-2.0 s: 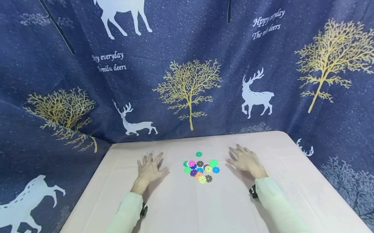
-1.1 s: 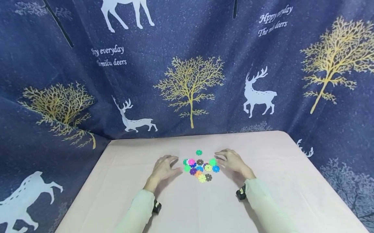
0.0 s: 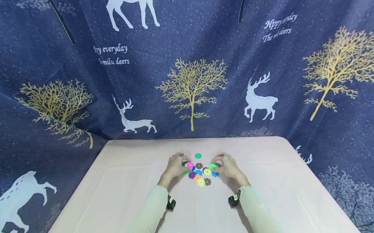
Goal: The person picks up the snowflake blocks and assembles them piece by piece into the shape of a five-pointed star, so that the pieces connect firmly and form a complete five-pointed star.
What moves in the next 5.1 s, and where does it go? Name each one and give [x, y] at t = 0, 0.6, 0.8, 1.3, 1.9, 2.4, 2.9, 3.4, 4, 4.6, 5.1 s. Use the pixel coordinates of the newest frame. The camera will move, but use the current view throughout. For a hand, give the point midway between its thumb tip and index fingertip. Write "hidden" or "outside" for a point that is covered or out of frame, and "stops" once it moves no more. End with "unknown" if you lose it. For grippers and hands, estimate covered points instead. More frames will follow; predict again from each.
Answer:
pink snowflake block: [190, 165] [188, 164] [187, 163] [191, 163] [195, 161] [197, 162] [198, 162] [199, 163] [198, 162] stops
light green snowflake block: [212, 166] [212, 164] [211, 164] [208, 160] [203, 158] [203, 158] [203, 158] [202, 157] stops
left hand: [190, 167] [188, 167] [189, 166] [191, 167] [195, 164] stops
right hand: [211, 169] [211, 167] [211, 166] [207, 162] [204, 160] [203, 159] [203, 160] [202, 159] [203, 159] [210, 157] [208, 164]

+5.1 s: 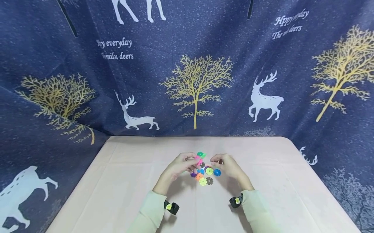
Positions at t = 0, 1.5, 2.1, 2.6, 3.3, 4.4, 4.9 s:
yellow snowflake block: [209, 171] [208, 173] [207, 164] [207, 161] [205, 160] [204, 159] [207, 157]
right hand: [211, 163] [207, 174] [208, 165] [209, 161] [205, 161] [204, 161] [208, 158]

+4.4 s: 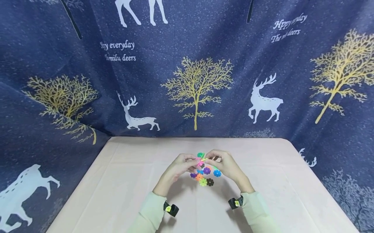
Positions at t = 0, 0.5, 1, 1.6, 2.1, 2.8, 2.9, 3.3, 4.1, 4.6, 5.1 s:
pink snowflake block: [200, 163] [202, 159] [208, 156] [217, 155] [219, 155] [218, 155] [218, 155] [218, 155] [218, 155] hidden hidden
light green snowflake block: [203, 157] [206, 154] [213, 153] [223, 153] stops
yellow snowflake block: [204, 159] [207, 157] [213, 156] [222, 155] [224, 155] [223, 155] [223, 155] [223, 155] [223, 155] hidden hidden
light green snowflake block: [183, 172] [183, 172] [183, 172] [183, 172] [185, 170] [184, 172] [184, 172] [189, 170] [194, 168] [196, 168] [199, 167]
light green snowflake block: [216, 167] [216, 167] [216, 167] [216, 167] [216, 167] [216, 167] [216, 167] [215, 167] [213, 169] [208, 165] [205, 164]
left hand: [200, 162] [197, 163] [189, 163] [182, 167] [182, 170] [182, 172] [183, 172] [188, 170] [192, 169] [194, 169] [197, 167]
right hand: [204, 161] [208, 158] [214, 156] [224, 156] [227, 156] [219, 165] [217, 166] [217, 168] [214, 169] [209, 166] [206, 166]

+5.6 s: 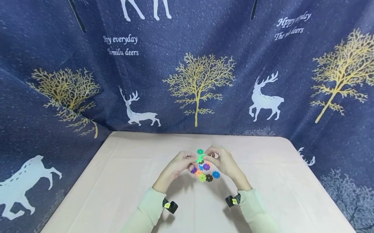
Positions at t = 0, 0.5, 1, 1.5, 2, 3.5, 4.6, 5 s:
purple snowflake block: [206, 167] [206, 167] [206, 167] [206, 167] [206, 167] [205, 166] [204, 159] [204, 156]
right hand: [202, 158] [204, 156] [209, 153] [205, 154] [204, 156] [206, 169] [205, 161] [203, 159]

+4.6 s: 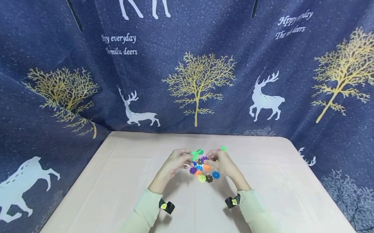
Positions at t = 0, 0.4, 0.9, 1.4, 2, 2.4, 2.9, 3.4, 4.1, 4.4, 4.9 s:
light green snowflake block: [195, 155] [196, 156] [198, 156] [199, 157] [200, 157] [203, 156] [213, 154] [222, 152] [229, 154] [229, 157] [229, 157]
light green snowflake block: [199, 152] [200, 153] [201, 152] [202, 152] [204, 151] [208, 151] [217, 151] hidden hidden hidden hidden
purple snowflake block: [204, 159] [204, 157] [204, 156] [204, 155] [207, 155] [210, 153] [219, 152] [227, 152] [235, 153] [235, 155] [235, 157]
left hand: [194, 156] [194, 156] [196, 156] [198, 158] [198, 158] [197, 158] [193, 159] [190, 162] [188, 162] [188, 163] [185, 167]
right hand: [204, 162] [203, 160] [203, 158] [202, 158] [205, 157] [208, 156] [216, 155] [226, 153] [234, 155] [232, 157] [227, 155]

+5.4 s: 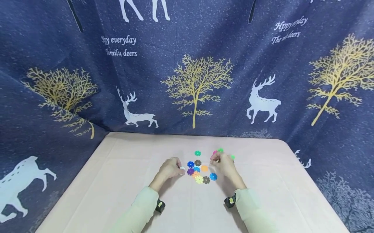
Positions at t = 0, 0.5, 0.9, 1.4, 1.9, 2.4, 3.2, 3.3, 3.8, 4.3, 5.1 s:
white snowflake block: [182, 168] [191, 165] [193, 166] [193, 164] [195, 163] [196, 163] [197, 161] [197, 161] [193, 164] stops
orange snowflake block: [205, 168] [204, 169] [205, 168] [206, 161] [203, 159] [201, 160] [200, 158] [201, 157] [198, 160] [195, 159] [195, 159]
left hand: [181, 171] [189, 169] [191, 170] [191, 168] [193, 164] [194, 164] [196, 163] [196, 162] [193, 165] stops
right hand: [211, 162] [203, 170] [205, 169] [205, 162] [202, 161] [200, 162] [199, 159] [199, 159] [201, 161] [208, 169] [213, 177]

